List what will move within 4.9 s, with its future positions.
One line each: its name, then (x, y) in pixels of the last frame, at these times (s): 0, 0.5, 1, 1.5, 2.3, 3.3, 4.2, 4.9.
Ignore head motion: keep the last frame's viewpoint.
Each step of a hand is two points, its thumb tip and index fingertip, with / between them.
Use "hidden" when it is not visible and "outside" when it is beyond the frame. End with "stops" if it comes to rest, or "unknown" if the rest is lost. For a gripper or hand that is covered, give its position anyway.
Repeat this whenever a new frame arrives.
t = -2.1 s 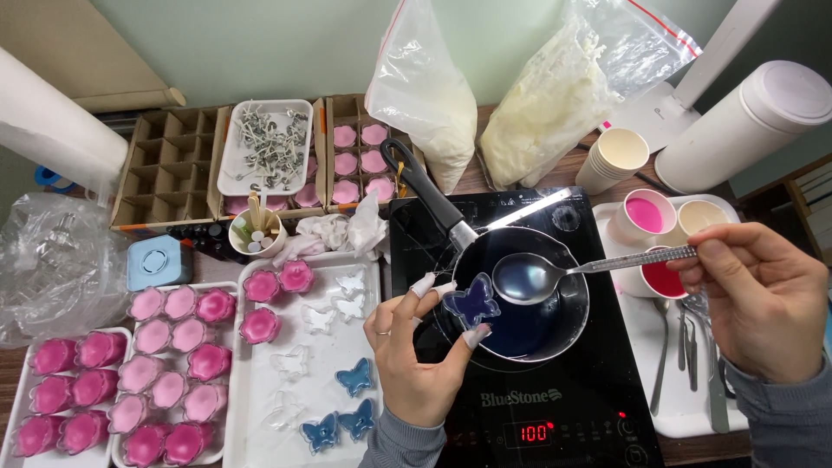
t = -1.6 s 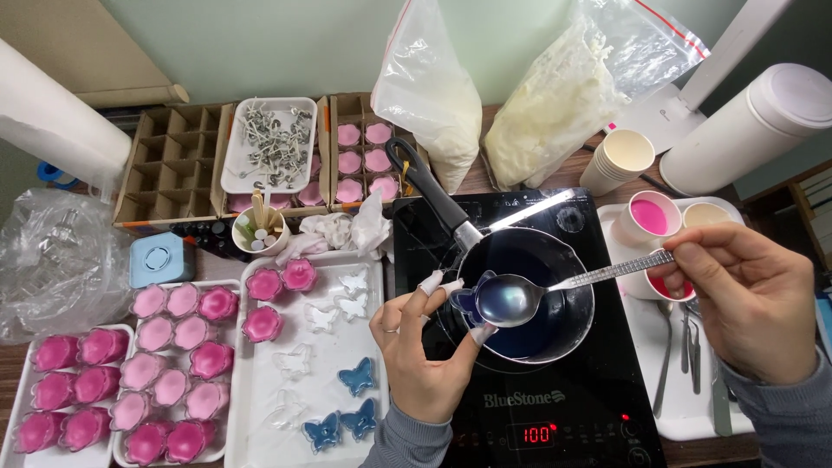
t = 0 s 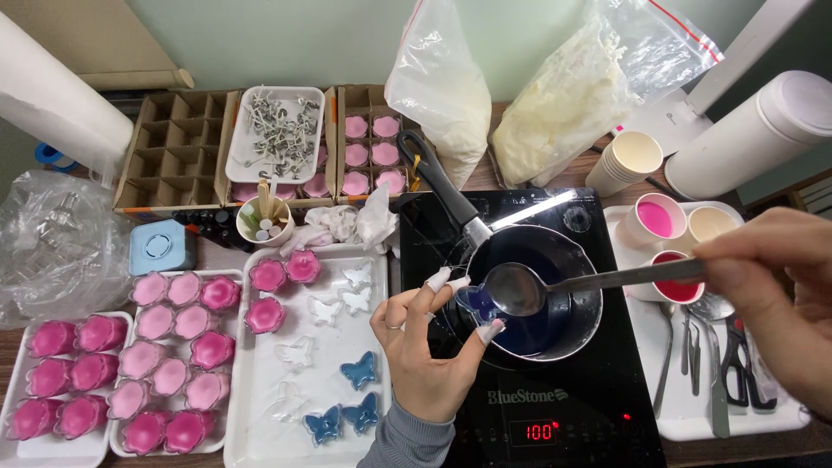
metal spoon: (578, 283) (611, 248) (563, 278) (543, 287) (532, 285) stops
clear butterfly mold: (477, 303) (484, 300) (486, 303) (487, 305) (484, 315) (376, 348) (335, 351) (364, 331)
left hand: (495, 324)/(441, 273) (495, 329)/(438, 272) (497, 334)/(435, 276) (497, 336)/(435, 279) (490, 348)/(430, 289) (374, 390)/(326, 351) (315, 388)/(295, 351) (313, 363)/(300, 342)
right hand: (711, 266)/(706, 245) (748, 198)/(740, 206) (628, 250)/(618, 237) (601, 259)/(597, 247) (518, 350)/(500, 282) (387, 385)/(369, 326) (332, 384)/(330, 337) (360, 354)/(364, 316)

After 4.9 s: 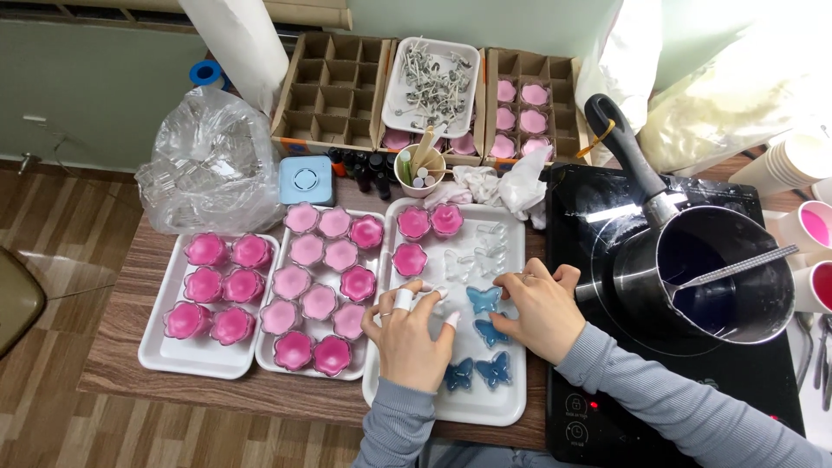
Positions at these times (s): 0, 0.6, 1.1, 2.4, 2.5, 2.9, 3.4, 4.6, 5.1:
clear butterfly mold: (489, 265) (489, 265) (489, 265) (489, 265) (489, 265) (493, 258) (561, 293) (739, 334) (706, 306)
left hand: (452, 321)/(439, 299) (455, 317)/(437, 295) (451, 320)/(438, 295) (471, 273)/(468, 254) (469, 269)/(467, 253) (485, 277)/(470, 251) (527, 314)/(513, 268) (715, 367)/(703, 309) (697, 340)/(676, 288)
right hand: (491, 320)/(496, 284) (491, 312)/(498, 279) (488, 316)/(493, 279) (495, 277)/(505, 247) (494, 277)/(504, 248) (500, 276)/(507, 242) (553, 314)/(569, 268) (752, 369)/(772, 316) (812, 256)/(818, 237)

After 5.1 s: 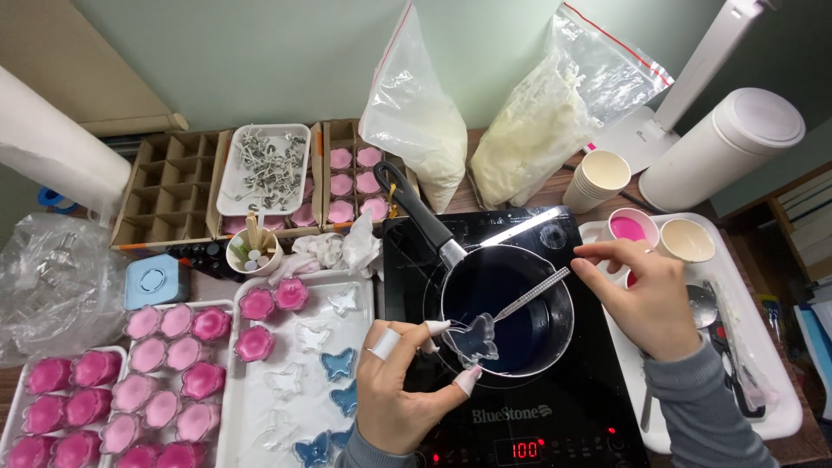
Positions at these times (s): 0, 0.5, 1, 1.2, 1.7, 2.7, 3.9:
metal spoon: (515, 306) (511, 305) (521, 309) (515, 316) (548, 305) (542, 311) (572, 295)
clear butterfly mold: (472, 339) (464, 322) (459, 319) (458, 319) (456, 321) (455, 307) (477, 297)
left hand: (471, 374)/(440, 328) (462, 353)/(430, 313) (457, 349)/(426, 310) (455, 349)/(425, 310) (454, 347)/(426, 309) (457, 336)/(425, 297) (487, 328)/(457, 300)
right hand: (577, 267)/(581, 248) (564, 266)/(561, 275) (587, 275)/(589, 283) (568, 299)/(580, 303) (609, 301)/(604, 292) (622, 302)/(612, 296) (680, 266)/(664, 273)

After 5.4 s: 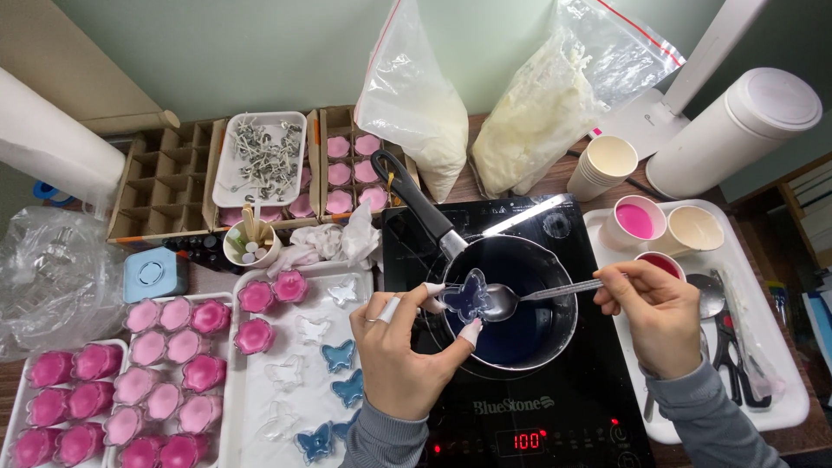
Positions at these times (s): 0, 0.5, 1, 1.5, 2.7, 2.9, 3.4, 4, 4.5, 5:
metal spoon: (543, 294) (531, 309) (574, 285) (590, 269) (573, 270) (575, 273) (602, 248) (546, 283) (541, 287) (589, 266)
left hand: (474, 329)/(437, 295) (469, 328)/(433, 291) (468, 325)/(431, 287) (485, 323)/(452, 289) (489, 324)/(459, 290) (490, 323)/(457, 289) (486, 323)/(451, 289) (470, 321)/(434, 285) (466, 317)/(430, 282) (469, 314)/(433, 280)
right hand: (611, 274)/(603, 271) (599, 283)/(587, 281) (662, 262)/(651, 258) (696, 239)/(680, 243) (676, 223)/(667, 230) (671, 233)/(665, 232) (732, 205)/(713, 217) (615, 260)/(608, 254) (612, 257)/(601, 257) (691, 231)/(677, 231)

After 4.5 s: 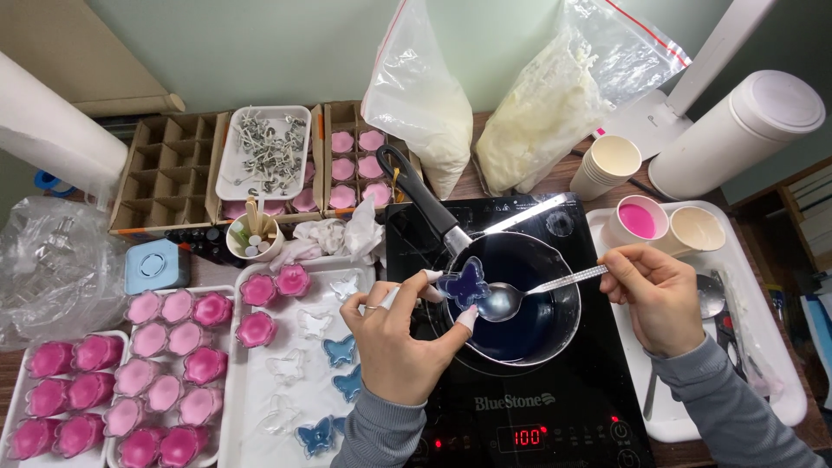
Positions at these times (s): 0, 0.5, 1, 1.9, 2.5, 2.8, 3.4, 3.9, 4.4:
metal spoon: (543, 287) (591, 267) (573, 262) (568, 281) (598, 241) (585, 255) (543, 276) (550, 274) (588, 251)
left hand: (469, 316)/(434, 281) (472, 313)/(436, 278) (485, 314)/(455, 280) (487, 313)/(454, 278) (486, 319)/(452, 282) (480, 320)/(443, 282) stops
right hand: (615, 259)/(604, 258) (695, 234)/(681, 234) (676, 218)/(662, 218) (676, 260)/(675, 251) (724, 204)/(708, 214) (684, 215)/(673, 219) (604, 242)/(596, 245) (622, 240)/(612, 242) (697, 205)/(682, 214)

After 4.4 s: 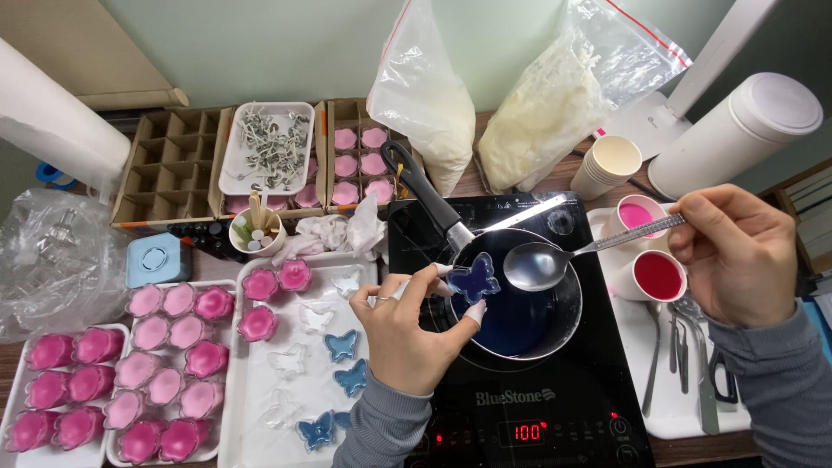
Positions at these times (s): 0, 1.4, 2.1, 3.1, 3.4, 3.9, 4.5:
metal spoon: (589, 248) (602, 228) (539, 277) (521, 283) stops
clear butterfly mold: (473, 279) (463, 278) (459, 276) (486, 292) (475, 309) (376, 343) (306, 374)
left hand: (478, 311)/(445, 274) (471, 311)/(438, 272) (463, 311)/(432, 270) (489, 327)/(458, 283) (477, 344)/(448, 297) (377, 379)/(353, 331) (303, 407)/(284, 365)
right hand: (697, 204)/(682, 212) (722, 191)/(707, 202) (593, 244)/(586, 240) (510, 319)/(506, 258) (492, 334)/(485, 281) (395, 369)/(384, 318) (316, 398)/(312, 354)

